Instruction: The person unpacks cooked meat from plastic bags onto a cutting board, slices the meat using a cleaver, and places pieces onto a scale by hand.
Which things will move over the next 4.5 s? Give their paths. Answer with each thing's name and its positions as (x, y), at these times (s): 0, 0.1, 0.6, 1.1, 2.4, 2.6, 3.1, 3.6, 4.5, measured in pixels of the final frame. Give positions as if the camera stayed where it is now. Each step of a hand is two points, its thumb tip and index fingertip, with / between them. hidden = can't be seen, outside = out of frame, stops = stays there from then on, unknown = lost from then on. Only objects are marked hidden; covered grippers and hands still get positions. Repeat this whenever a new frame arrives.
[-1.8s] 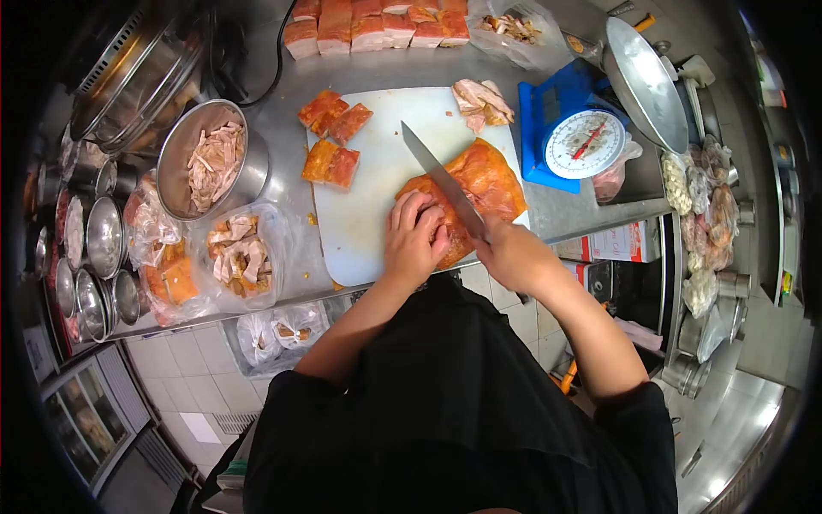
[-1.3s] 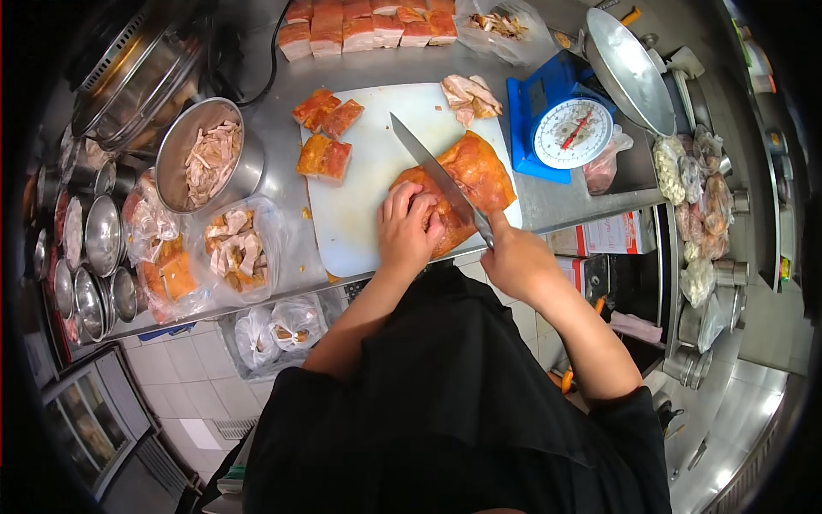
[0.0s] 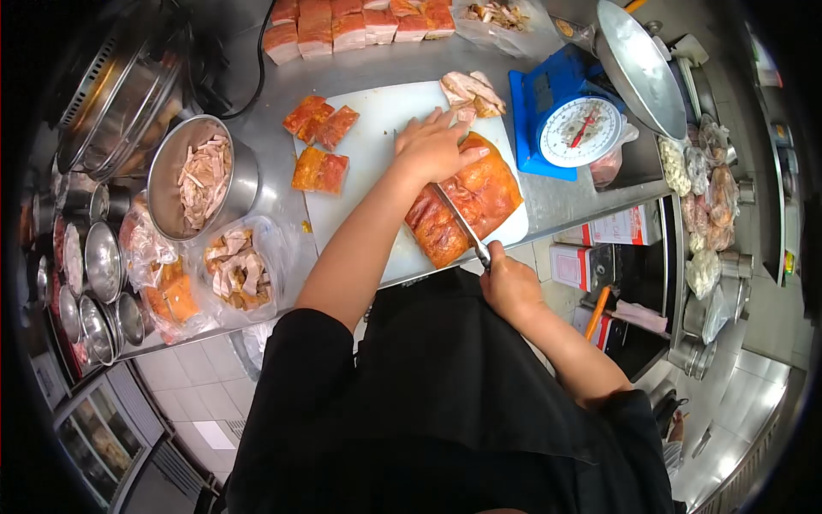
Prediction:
steel cleaver: (457, 215) (460, 216) (455, 205) (463, 219) (476, 205) (473, 203) (479, 206) (473, 260) (466, 262)
large roast pork slab: (473, 195) (473, 195) (473, 195) (473, 195) (473, 195) (473, 195) (497, 171) (486, 176) (486, 176)
left hand: (484, 149)/(465, 114) (488, 153)/(468, 120) (494, 141)/(474, 108) (487, 154)/(467, 120) (412, 174)/(416, 175) (409, 160)/(428, 169) (405, 173)/(426, 174) (397, 172)/(423, 173) (397, 224)/(389, 219)
right hand: (487, 271)/(494, 254) (485, 272)/(493, 255) (486, 262)/(493, 238) (494, 277)/(499, 257) (515, 259)/(516, 238) (513, 259)/(514, 238) (514, 275)/(519, 261) (529, 323)/(535, 305) (525, 322)/(533, 302)

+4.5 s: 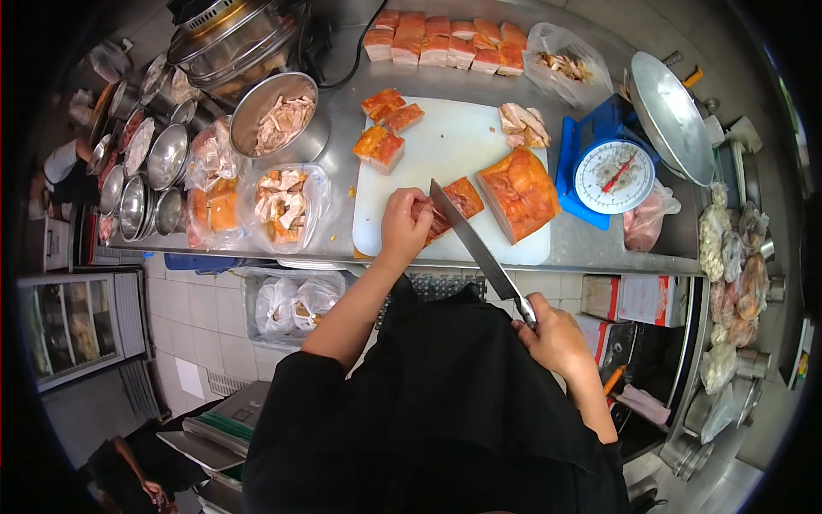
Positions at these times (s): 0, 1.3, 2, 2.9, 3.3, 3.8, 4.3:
steel cleaver: (477, 247) (469, 229) (443, 202) (438, 195) (558, 183) (595, 247) (603, 259)
cut roast pork portion: (451, 206) (459, 197) (460, 197) (466, 194) (478, 192) (644, 94) (666, 117)
left hand: (428, 203)/(422, 197) (432, 205)/(426, 195) (433, 204)/(427, 194) (438, 222)/(435, 209) (474, 212)/(472, 167) (656, 89)/(643, 63) (674, 130)/(665, 87)
right hand: (517, 321)/(530, 305) (516, 304)/(535, 286) (485, 268)/(501, 258) (475, 258)/(486, 243) (560, 269)/(567, 265) (587, 325)/(592, 321) (593, 330)/(596, 322)

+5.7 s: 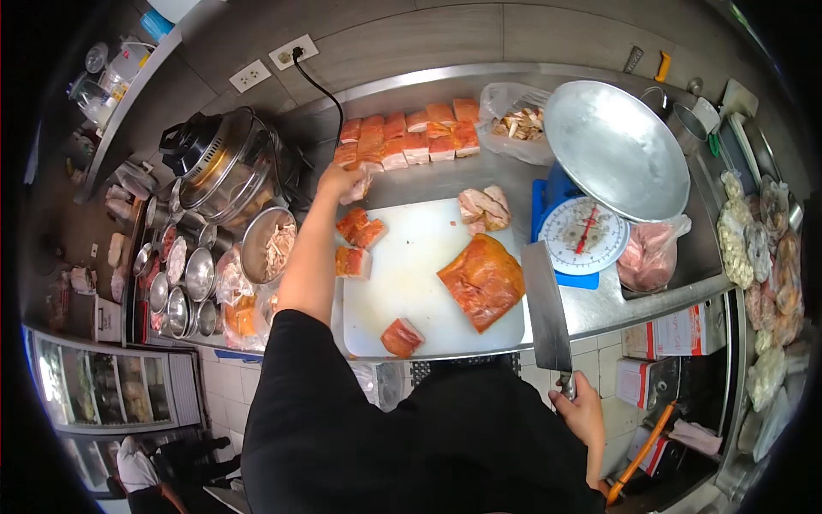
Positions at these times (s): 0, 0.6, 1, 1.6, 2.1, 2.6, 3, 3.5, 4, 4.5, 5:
steel cleaver: (548, 312) (518, 313) (503, 285) (500, 288) (496, 296) (474, 300) (479, 300) (471, 303) (483, 300) (463, 306) (457, 331)
small roast pork end piece: (402, 338) (402, 338) (407, 339) (411, 315) (411, 302) (422, 319) (424, 338) (423, 339) (412, 326) (434, 317) (436, 318)
left hand: (367, 171)/(346, 165) (360, 165)/(331, 153) (409, 346)/(406, 314) (405, 329)/(393, 304) (406, 307)/(403, 290) (419, 309)/(417, 300) (424, 354)/(419, 322) (426, 355)/(418, 317) (415, 344)/(398, 310) (431, 316)/(421, 302) (430, 312)/(423, 302)
right hand: (552, 389)/(564, 386) (511, 393)/(524, 391) (514, 365)/(522, 360) (519, 368)/(526, 357) (517, 375)/(525, 361) (502, 376)/(512, 359) (504, 377)/(514, 361) (500, 374)/(510, 360) (507, 374)/(517, 361) (498, 375)/(509, 360) (502, 390)/(517, 378)

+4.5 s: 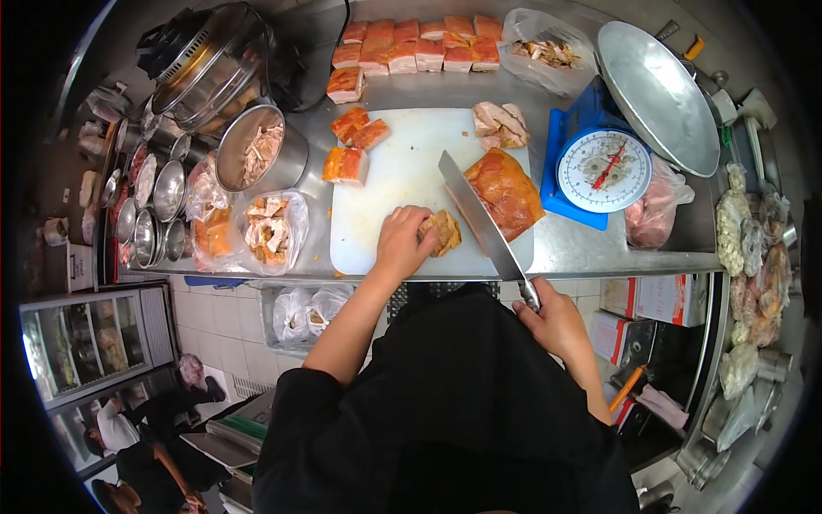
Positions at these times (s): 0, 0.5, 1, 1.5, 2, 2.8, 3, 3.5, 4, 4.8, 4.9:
steel cleaver: (482, 220) (474, 248) (453, 227) (466, 240) (445, 219) (454, 228) (468, 215) (496, 211) (517, 204) (575, 228) (576, 231)
small roast pork end piece: (439, 233) (440, 233) (439, 235) (440, 232) (439, 230) (427, 237) (414, 245) (411, 239) (357, 213) stops
pale pork slice: hidden hidden hidden hidden hidden (442, 236) (450, 221) (449, 219) (449, 219) (433, 173) (446, 147)
left hand: (437, 230)/(427, 213) (437, 226)/(430, 213) (438, 226)/(431, 211) (437, 223)/(430, 211) (439, 226)/(431, 213) (421, 240)/(416, 223) (403, 253)/(400, 232) (401, 256)/(416, 228) (358, 227)/(345, 201) (432, 164)/(430, 160) (440, 129)/(441, 128)
right hand: (516, 303)/(527, 288) (523, 320)/(539, 308) (499, 294)/(516, 278) (510, 305)/(524, 289) (485, 285)/(496, 271) (493, 289)/(502, 275) (500, 293)/(514, 283) (512, 299)/(523, 296) (524, 290)/(534, 290) (556, 307)/(564, 309) (557, 310)/(564, 313)

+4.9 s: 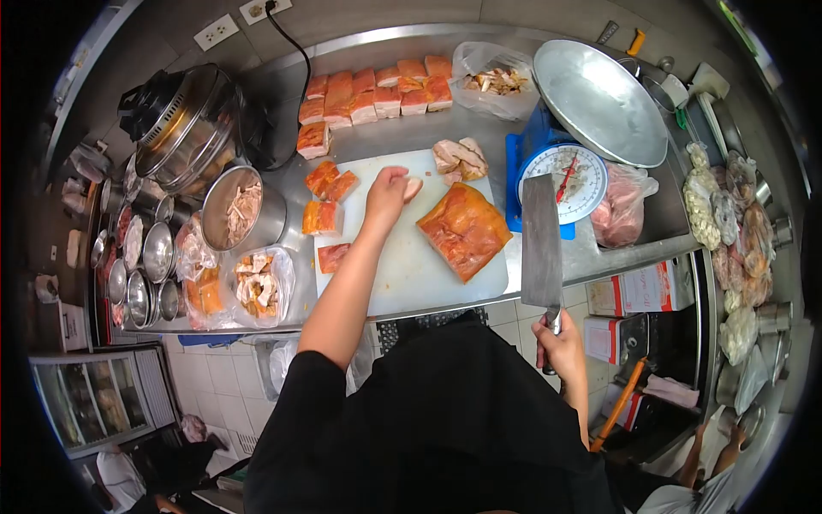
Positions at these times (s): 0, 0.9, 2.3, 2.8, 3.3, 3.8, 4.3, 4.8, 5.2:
steel cleaver: (541, 245) (523, 229) (419, 234) (423, 257) (483, 248) (449, 234) (487, 231) (493, 236) (460, 241)
pale pork slice: (411, 189) (435, 152) (395, 246) (391, 250) hidden hidden hidden hidden hidden
left hand: (403, 174)/(405, 172) (442, 153)/(429, 145) (382, 262)/(378, 260) (391, 263)/(382, 254) (409, 246)/(404, 240) (267, 270)/(249, 260) (335, 268)/(321, 245) (332, 259)/(344, 253) (336, 265)/(320, 255)
right hand: (535, 320)/(543, 322) (521, 308)/(529, 307) (462, 304)/(476, 293) (463, 313)/(477, 304) (502, 321)/(512, 321) (479, 306)/(490, 305) (506, 304)/(514, 306) (510, 310)/(519, 312) (492, 312)/(504, 310)

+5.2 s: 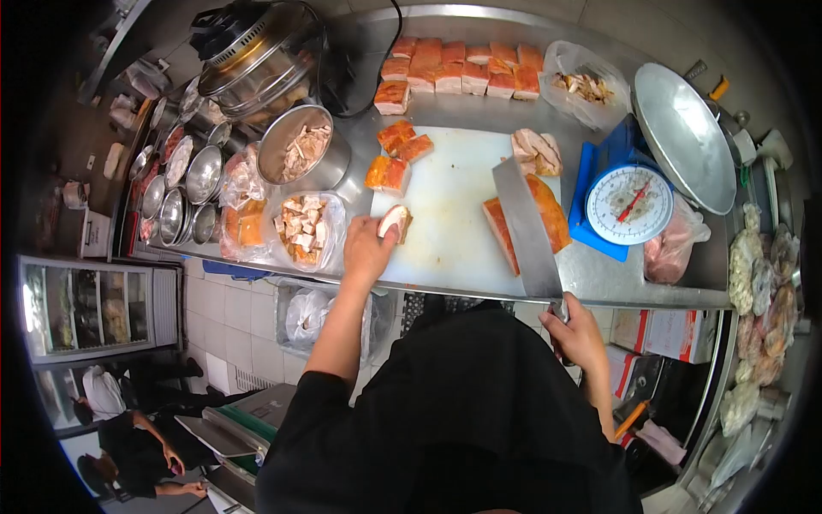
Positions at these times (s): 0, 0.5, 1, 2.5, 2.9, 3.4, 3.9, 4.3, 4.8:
steel cleaver: (528, 233) (479, 251) (474, 249) (486, 217) (508, 218) (508, 223) (521, 229) (546, 244) (593, 276)
small roast pork end piece: (394, 225) (426, 248) (430, 257) (423, 254) (373, 208) (389, 221) (389, 221) (389, 221) hidden
square roast pork chunk: (388, 175) (388, 175) (388, 175) (388, 175) (388, 175) (392, 170) (439, 183) (479, 138) (671, 122)
left hand: (393, 225)/(378, 212) (428, 241)/(419, 222) (436, 240)/(438, 232) (440, 260)/(427, 219) (394, 203)/(365, 198) (408, 168)/(373, 158) (450, 194)/(421, 171) (495, 138)/(471, 106) (703, 139)/(675, 88)
right hand: (542, 311)/(552, 312) (514, 309)/(525, 300) (509, 316)/(519, 305) (510, 285)/(516, 272) (524, 291)/(528, 283) (521, 295)/(527, 295) (527, 301)/(531, 297) (549, 321)/(551, 311) (586, 350)/(587, 336)

